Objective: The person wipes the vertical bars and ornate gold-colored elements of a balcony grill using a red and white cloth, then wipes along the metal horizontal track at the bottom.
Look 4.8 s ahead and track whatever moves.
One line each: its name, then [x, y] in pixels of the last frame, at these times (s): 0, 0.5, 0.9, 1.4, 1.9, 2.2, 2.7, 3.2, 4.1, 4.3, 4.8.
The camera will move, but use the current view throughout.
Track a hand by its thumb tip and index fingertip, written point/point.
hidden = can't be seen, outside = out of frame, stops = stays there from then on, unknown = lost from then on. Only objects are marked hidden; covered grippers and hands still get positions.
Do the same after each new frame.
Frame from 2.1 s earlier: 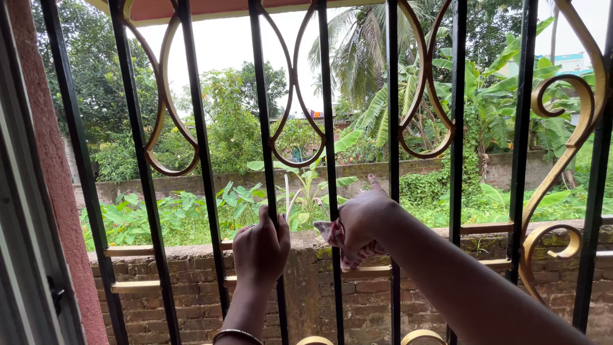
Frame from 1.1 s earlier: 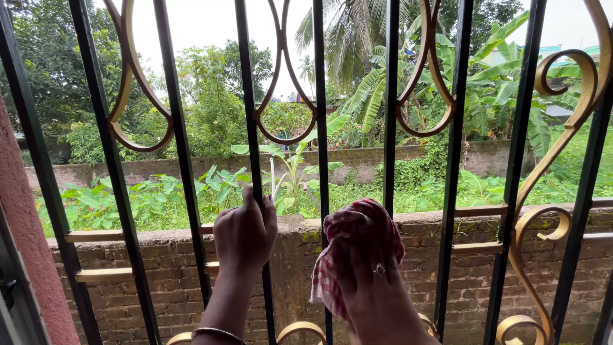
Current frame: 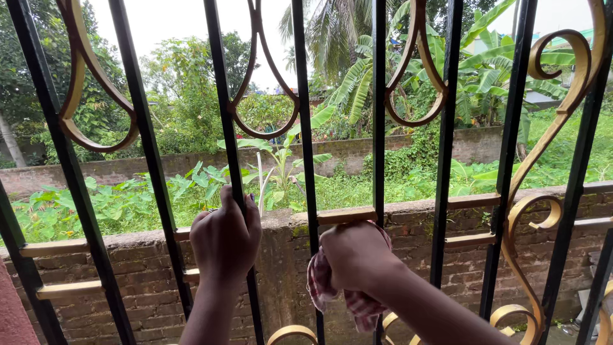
red and white checked cloth: [345, 287] [358, 254] [344, 269] [361, 259] [319, 247] [319, 241] [315, 242] [332, 267] [457, 259] [454, 261] [442, 266]
right hand: [345, 281]/[338, 253] [333, 272]/[328, 239] [323, 280]/[325, 243] [348, 258]/[359, 220] [318, 232]/[329, 215] [307, 240]/[321, 214] [317, 214]/[323, 197] [331, 277]/[325, 254] [465, 277]/[457, 227] [458, 283]/[446, 221] [421, 264]/[434, 235]

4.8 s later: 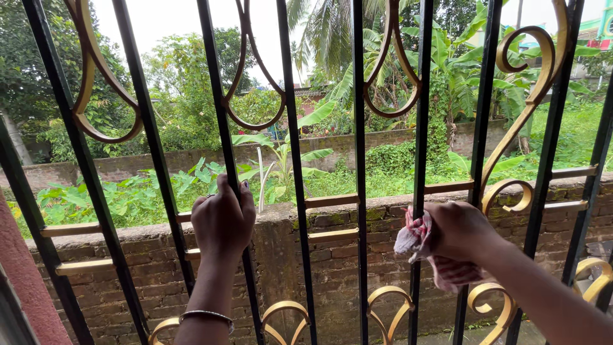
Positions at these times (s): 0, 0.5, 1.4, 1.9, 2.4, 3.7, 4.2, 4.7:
red and white checked cloth: [433, 249] [455, 257] [517, 200] [347, 185] [323, 181] [333, 228] [320, 237] [328, 259]
right hand: [413, 247]/[426, 221] [420, 235]/[426, 218] [541, 190]/[540, 178] [313, 209]/[340, 159] [306, 203]/[299, 152] [328, 268]/[313, 221] [304, 252]/[314, 234] [296, 258]/[308, 231]

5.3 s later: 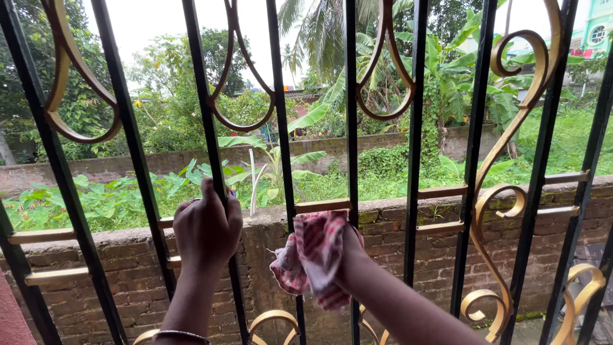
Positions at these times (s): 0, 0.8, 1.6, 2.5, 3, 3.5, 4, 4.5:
red and white checked cloth: [316, 257] [462, 220] [443, 208] [445, 212] [436, 244] [443, 248] [438, 247] [433, 235]
left hand: [228, 195]/[219, 187] [224, 195]/[218, 188] [367, 202]/[329, 223] [360, 198]/[338, 216] [360, 198]/[343, 212] [358, 198]/[342, 211] [375, 203]/[344, 167] [410, 300]/[370, 268]
right hand: [302, 251]/[308, 235] [433, 205]/[426, 194] [400, 230]/[407, 184] [408, 199]/[402, 181] [411, 207]/[407, 184] [424, 238]/[425, 209] [416, 221]/[414, 194] [416, 217]/[416, 190]

